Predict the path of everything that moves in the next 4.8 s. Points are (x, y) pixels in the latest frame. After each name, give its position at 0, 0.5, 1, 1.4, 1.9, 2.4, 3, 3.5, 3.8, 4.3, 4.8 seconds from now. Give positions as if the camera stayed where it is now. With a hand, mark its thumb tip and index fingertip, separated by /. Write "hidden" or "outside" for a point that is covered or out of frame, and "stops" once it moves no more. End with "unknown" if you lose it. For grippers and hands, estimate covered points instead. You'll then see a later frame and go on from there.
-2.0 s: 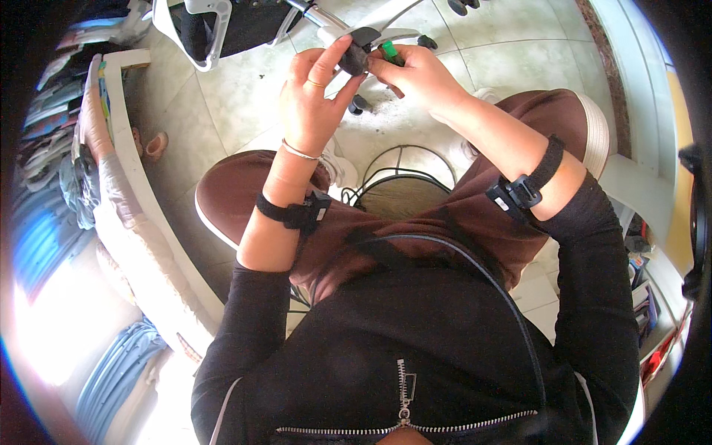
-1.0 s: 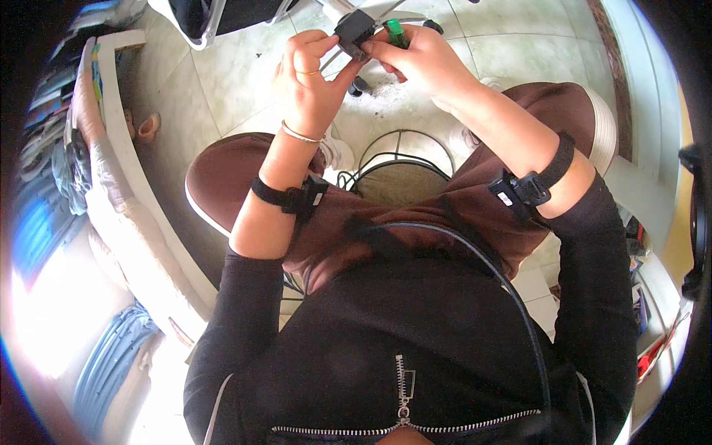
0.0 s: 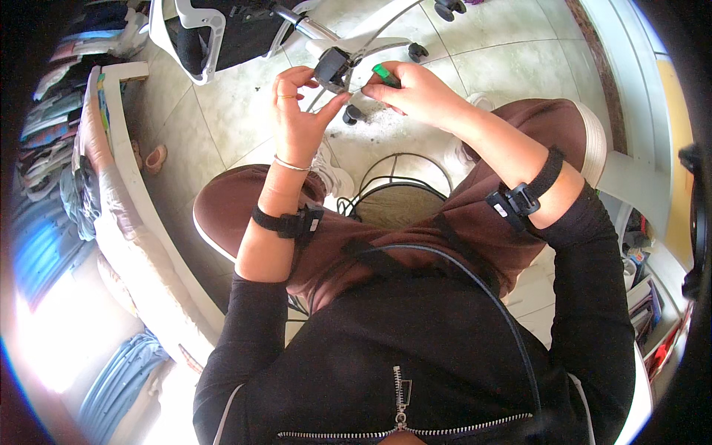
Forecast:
green lighter: (385, 76) (387, 86) (374, 83) (374, 84) (373, 84) (375, 92) (380, 92) (386, 71) (384, 76) (377, 72) (370, 69)
right hand: (364, 93)/(373, 95) (374, 70)/(386, 91) (369, 67)/(389, 98) (369, 68)/(385, 99) (369, 69)/(383, 101) (361, 67)/(387, 108) (373, 60)/(398, 113) (358, 88)/(362, 91) (352, 89)/(353, 91) (347, 88)/(348, 91) (351, 85)/(360, 86)

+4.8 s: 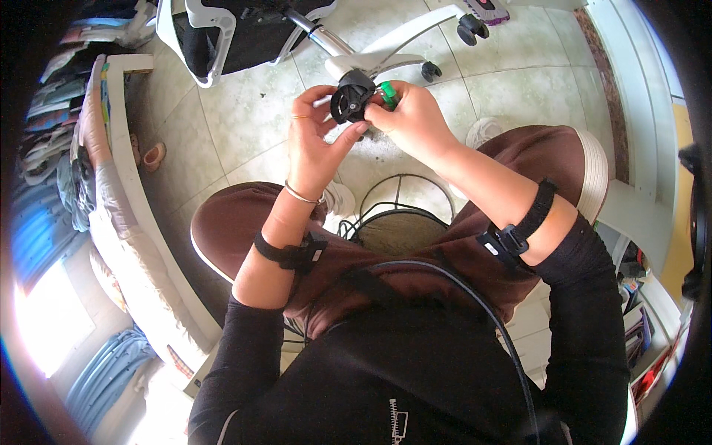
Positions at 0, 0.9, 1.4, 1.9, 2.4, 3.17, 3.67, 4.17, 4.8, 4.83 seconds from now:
green lighter: (388, 95) (404, 96) (411, 96) (423, 88) (406, 99) (408, 94) (397, 93) (407, 90) (411, 80) (410, 81)
black office chair caster wheel: (352, 98) (355, 95) (359, 91) (363, 90) (355, 92) (354, 90) (356, 90) (364, 88) (356, 93) (355, 94)
left hand: (364, 126)/(331, 89) (370, 131)/(338, 85) (355, 120)/(329, 83) (356, 114)/(330, 89) (371, 121)/(336, 93) (361, 114)/(342, 99) (368, 121)/(335, 97) stops
right hand: (367, 110)/(376, 111) (369, 111)/(373, 105) (378, 113)/(382, 111) (389, 101)/(390, 106) (378, 114)/(377, 117) (385, 111)/(385, 112) (371, 109)/(371, 108) (385, 102)/(387, 110) (384, 89)/(375, 82) (383, 89)/(376, 82)

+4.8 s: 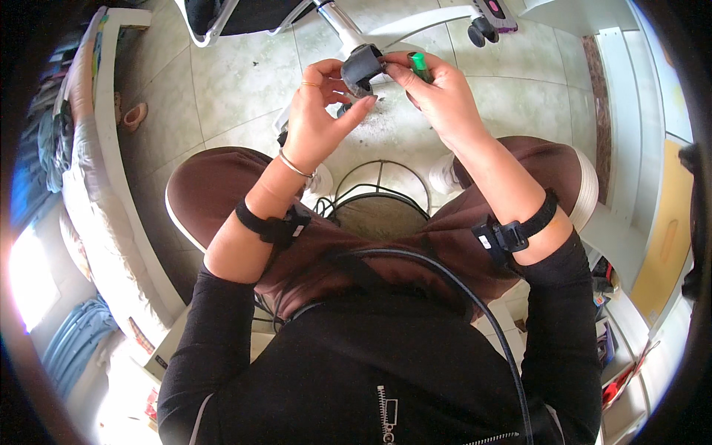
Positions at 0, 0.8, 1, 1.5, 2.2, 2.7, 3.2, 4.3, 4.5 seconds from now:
green lighter: (419, 66) (417, 65) (414, 70) (397, 90) (449, 86) (412, 70) (404, 72) (395, 102) (400, 99)
left hand: (372, 101)/(344, 67) (347, 91)/(351, 77) (345, 94)/(349, 77) (349, 99)/(345, 77) (369, 84)/(351, 73) (366, 84)/(356, 80) (371, 85)/(354, 81) (357, 76)/(357, 80) (355, 76)/(360, 76)
right hand: (392, 69)/(385, 61) (391, 70)/(382, 71) (383, 82)/(381, 75) (374, 100)/(383, 95) (422, 85)/(414, 70) (381, 82)/(385, 82) (380, 86)/(378, 89) (391, 88)/(397, 115) (396, 76)/(407, 117)

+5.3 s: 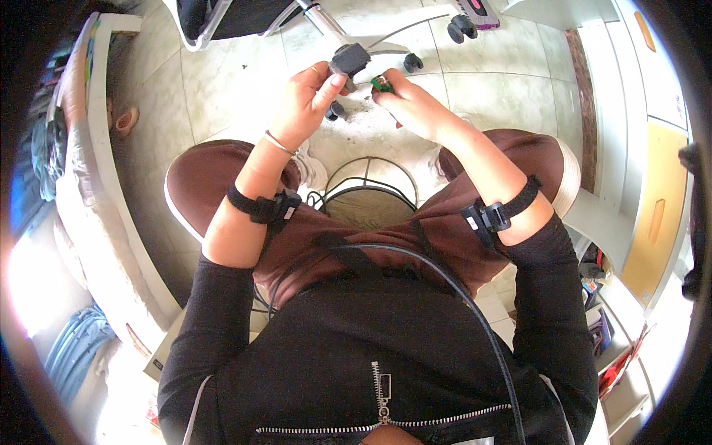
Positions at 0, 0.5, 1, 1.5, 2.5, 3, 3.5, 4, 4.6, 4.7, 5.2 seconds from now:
green lighter: (382, 85) (379, 91) (376, 94) (369, 93) (364, 89) (361, 88) (363, 87) (363, 89) (371, 86) (379, 83) (383, 78)
right hand: (374, 100)/(375, 88) (356, 100)/(374, 89) (375, 71)/(385, 116) (370, 74)/(376, 113) (368, 71)/(366, 104) (367, 70)/(370, 104) (367, 71)/(367, 103) (365, 81)/(365, 104) (373, 63)/(377, 105) (383, 54)/(383, 105) (388, 55)/(377, 96)

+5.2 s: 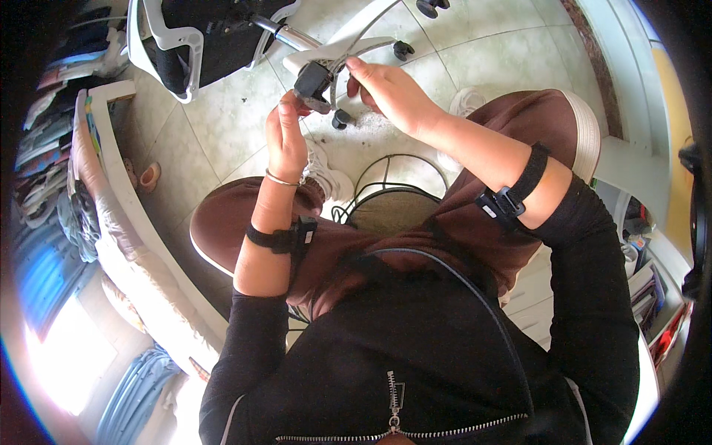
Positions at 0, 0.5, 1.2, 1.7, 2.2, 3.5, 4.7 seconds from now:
green lighter: (358, 83) (361, 77) (358, 70) (357, 76) (352, 77) (587, 16) hidden
left hand: (279, 105)/(312, 92) (317, 101)/(315, 95) (334, 107)/(312, 96) (339, 111)/(289, 85) (337, 111)/(289, 92) (337, 104)/(305, 75) (219, 107)/(222, 105)
right hand: (349, 61)/(360, 102) (332, 98)/(331, 96) (334, 91)/(334, 92) (339, 98)/(339, 97) (327, 100)/(331, 99) (586, 30)/(591, 5) outside

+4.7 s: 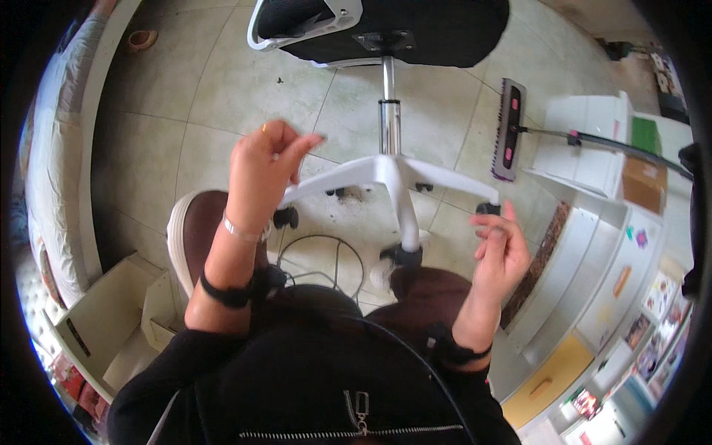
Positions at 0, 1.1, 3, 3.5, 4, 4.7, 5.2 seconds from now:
left hand: (301, 139)/(302, 135) (66, 243)/(77, 227) unknown
right hand: (485, 215)/(484, 210) (471, 245)/(476, 224) unknown

